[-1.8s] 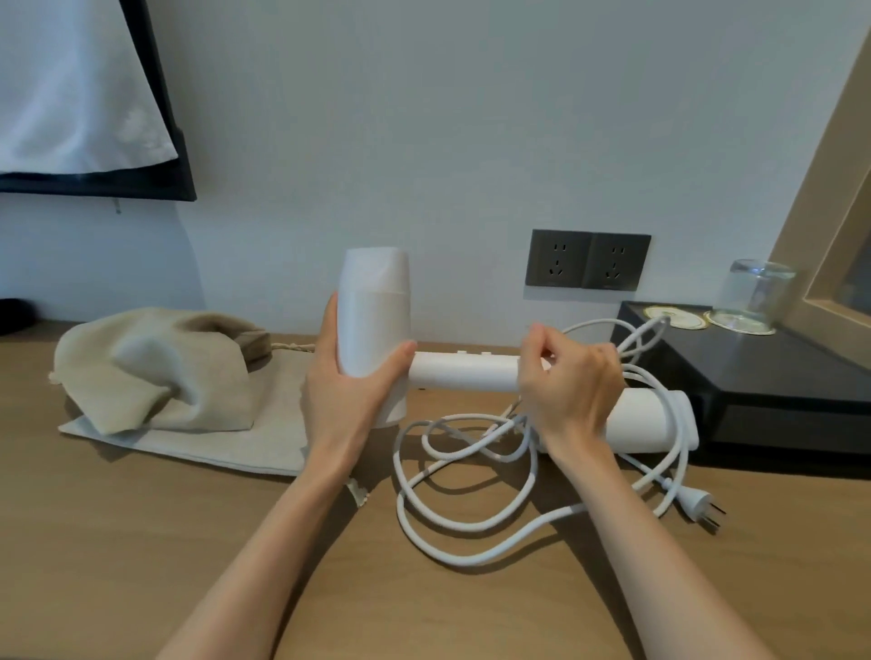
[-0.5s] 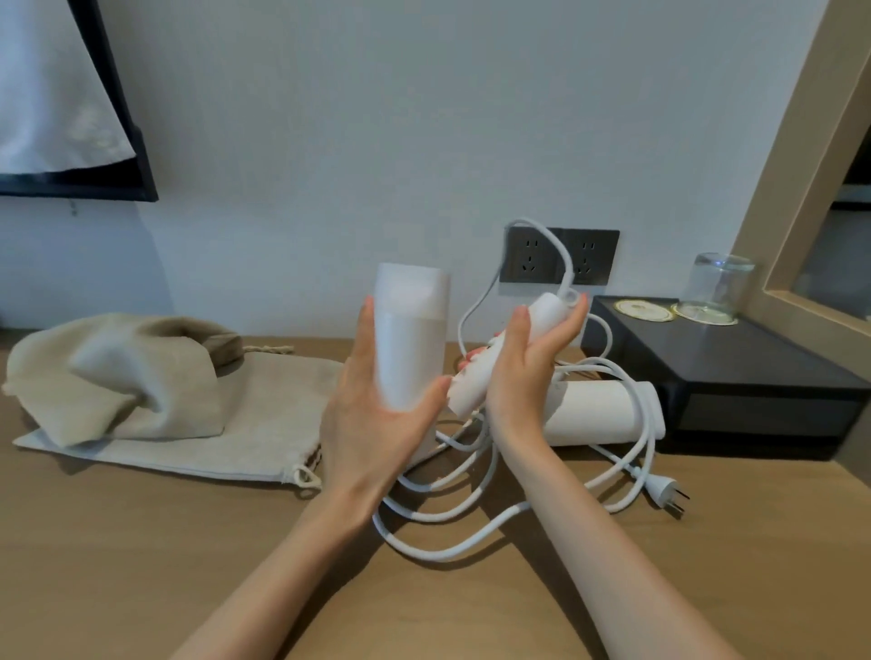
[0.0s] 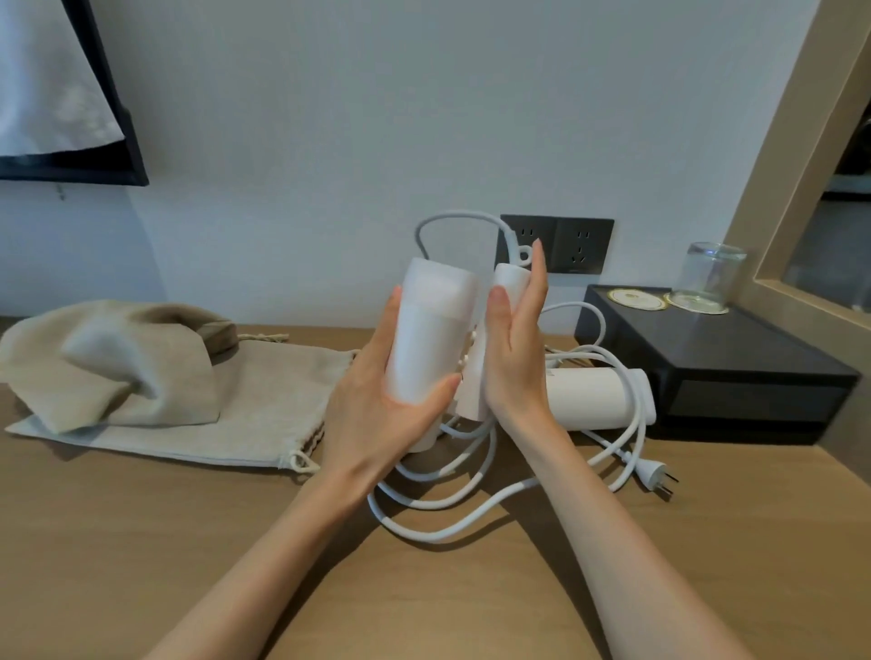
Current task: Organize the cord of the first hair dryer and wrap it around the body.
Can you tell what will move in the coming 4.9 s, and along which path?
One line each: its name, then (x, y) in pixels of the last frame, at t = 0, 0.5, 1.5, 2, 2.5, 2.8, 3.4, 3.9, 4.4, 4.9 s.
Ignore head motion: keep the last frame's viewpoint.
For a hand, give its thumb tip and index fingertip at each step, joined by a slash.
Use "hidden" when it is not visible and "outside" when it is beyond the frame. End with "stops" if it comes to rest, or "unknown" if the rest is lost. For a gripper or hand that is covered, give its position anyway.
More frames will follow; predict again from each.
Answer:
white folding hair dryer with cord: (446, 347) (469, 326) (375, 350) (420, 415) (323, 291) (295, 301) (387, 301) (469, 304) (413, 302) (416, 295)
left hand: (460, 382)/(392, 286) (455, 369)/(411, 314) (316, 320)/(311, 285) (347, 359)/(377, 308) (244, 297)/(292, 295) (265, 304)/(221, 324) (332, 312)/(346, 312) (383, 348)/(392, 307) (403, 353)/(402, 330) (358, 324)/(413, 357)
right hand: (490, 290)/(531, 245) (558, 276)/(615, 249) (496, 290)/(470, 251) (411, 277)/(387, 260) (399, 315)/(397, 324) (424, 315)/(421, 328) (454, 271)/(452, 266) (447, 172)/(446, 212) (452, 202)/(452, 218) (446, 195)/(476, 208)

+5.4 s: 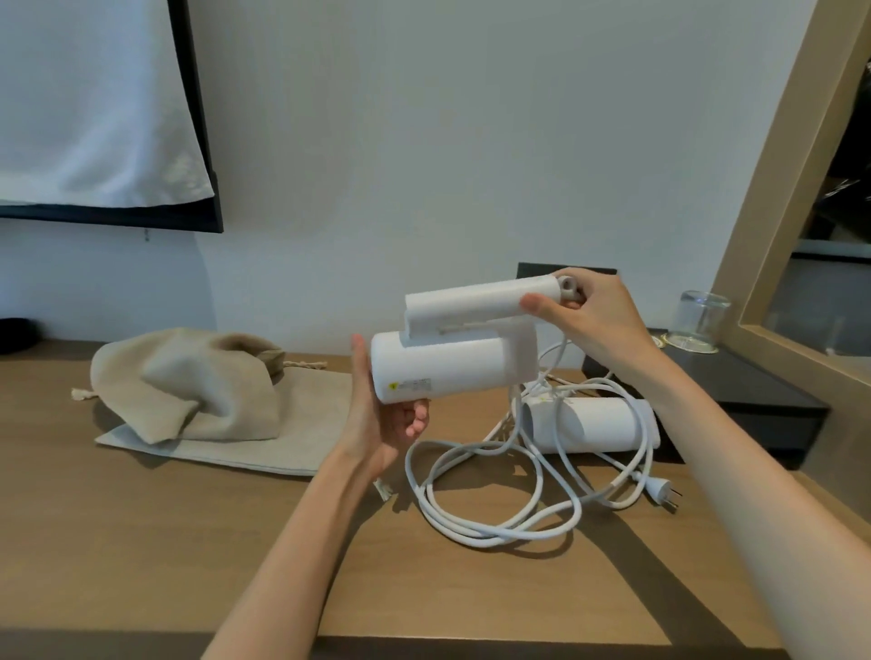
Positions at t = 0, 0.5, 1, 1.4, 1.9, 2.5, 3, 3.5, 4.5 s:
white folding hair dryer with cord: (463, 343) (412, 351) (385, 369) (449, 409) (432, 386) (386, 354) (433, 332) (442, 333) (426, 325)
left hand: (355, 336)/(433, 375) (389, 342)/(386, 340) (375, 343)/(325, 310) (453, 391)/(426, 311) (455, 371)/(388, 297) (401, 337)/(304, 320) (429, 342)/(368, 282) (428, 327)/(403, 318) (401, 320)/(381, 323)
right hand: (517, 296)/(527, 292) (481, 340)/(480, 340) (525, 395)/(577, 410) (491, 346)/(539, 378) (469, 300)/(464, 331) (436, 371)/(430, 310) (487, 346)/(452, 276) (475, 335)/(471, 300) (503, 347)/(500, 365)

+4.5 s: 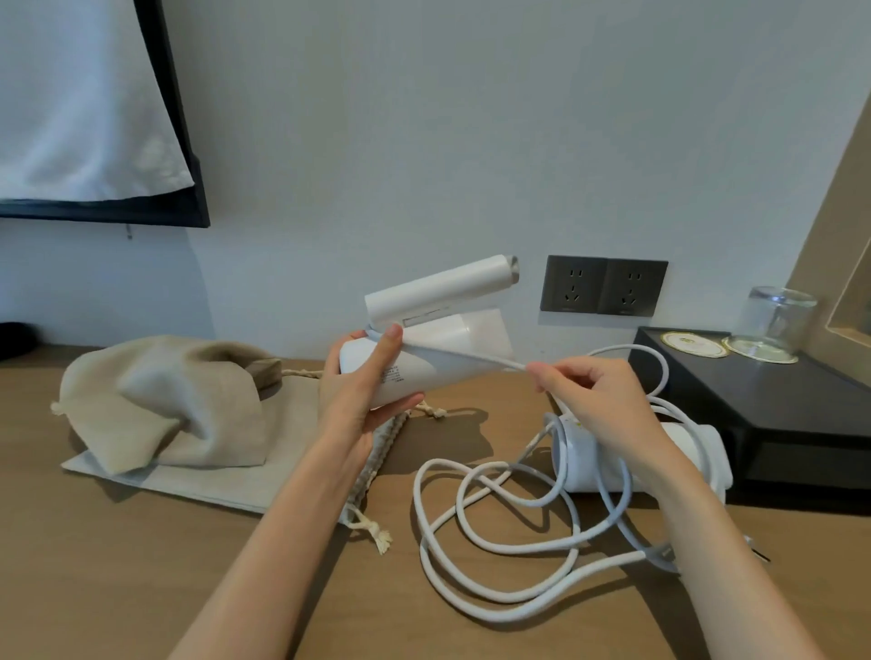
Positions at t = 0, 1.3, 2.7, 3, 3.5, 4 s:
white folding hair dryer with cord: (433, 335) (470, 422) (407, 306) (406, 305) (365, 305) (383, 293)
left hand: (400, 331)/(380, 332) (414, 374)/(435, 320) (348, 300)/(344, 312) (367, 309)/(353, 316) (326, 315)/(314, 328) (333, 312)/(342, 308)
right hand: (529, 362)/(526, 385) (503, 352)/(516, 387) (429, 382)/(396, 296) (435, 390)/(385, 308) (478, 391)/(440, 352) (547, 329)/(570, 325)

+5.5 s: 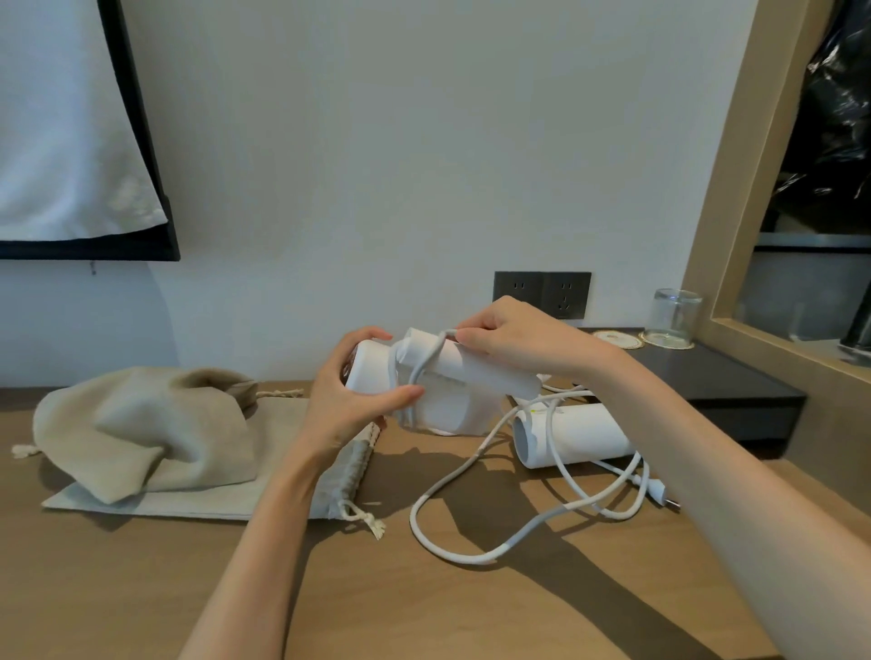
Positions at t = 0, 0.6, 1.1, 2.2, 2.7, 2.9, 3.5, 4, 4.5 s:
white folding hair dryer with cord: (433, 384) (407, 365) (372, 338) (390, 330) (429, 393) (436, 413) (437, 395) (425, 382) (410, 365)
left hand: (422, 394)/(393, 341) (415, 377)/(371, 337) (352, 341)/(318, 342) (355, 347)/(372, 344) (394, 413)/(394, 376) (401, 431)/(400, 366) (437, 427)/(411, 363) (432, 412)/(402, 358) (410, 397)/(373, 343)
right hand: (459, 333)/(467, 343) (470, 338)/(475, 352) (403, 395)/(375, 344) (456, 391)/(445, 403) (505, 366)/(523, 379) (487, 371)/(511, 390) (484, 371)/(493, 395) (479, 372)/(471, 377) (467, 318)/(460, 338)

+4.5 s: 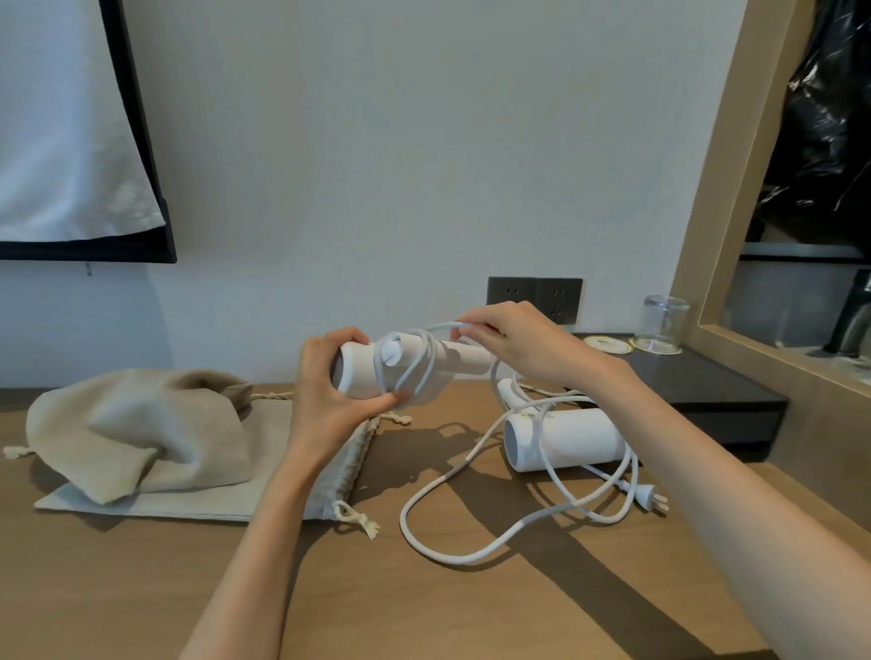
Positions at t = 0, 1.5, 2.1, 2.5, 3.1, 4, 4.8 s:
white folding hair dryer with cord: (406, 367) (362, 324) (397, 334) (411, 353) (374, 327) (373, 353) (373, 347)
left hand: (406, 399)/(369, 346) (342, 340)/(317, 340) (366, 358)/(362, 338) (389, 375)/(366, 330) (339, 352)/(332, 327) (358, 360)/(324, 352) (354, 355)/(321, 351)
right hand: (462, 322)/(455, 342) (423, 397)/(397, 352) (465, 362)/(492, 375) (470, 368)/(467, 345) (448, 338)/(472, 336) (548, 247)/(538, 269) (564, 370)/(561, 395)

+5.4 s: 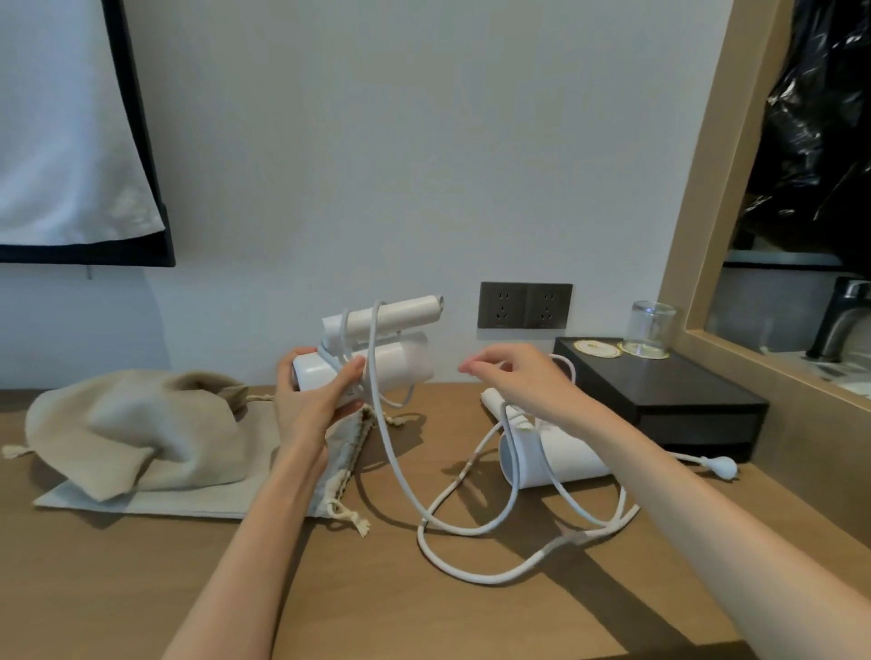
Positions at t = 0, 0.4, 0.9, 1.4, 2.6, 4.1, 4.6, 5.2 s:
white folding hair dryer with cord: (370, 351) (377, 352) (420, 387) (406, 367) (368, 338) (428, 394) (396, 365) (385, 346)
left hand: (362, 360)/(322, 350) (386, 367)/(339, 340) (420, 404)/(387, 364) (411, 384)/(366, 357) (345, 351)/(349, 354) (419, 413)/(389, 366) (401, 380)/(356, 352) (361, 352)/(351, 358)
right hand: (466, 363)/(453, 368) (416, 331)/(422, 351) (436, 239)/(423, 257) (452, 226)/(436, 241) (428, 403)/(375, 353) (460, 351)/(488, 365) (421, 367)/(413, 310) (432, 427)/(404, 352)

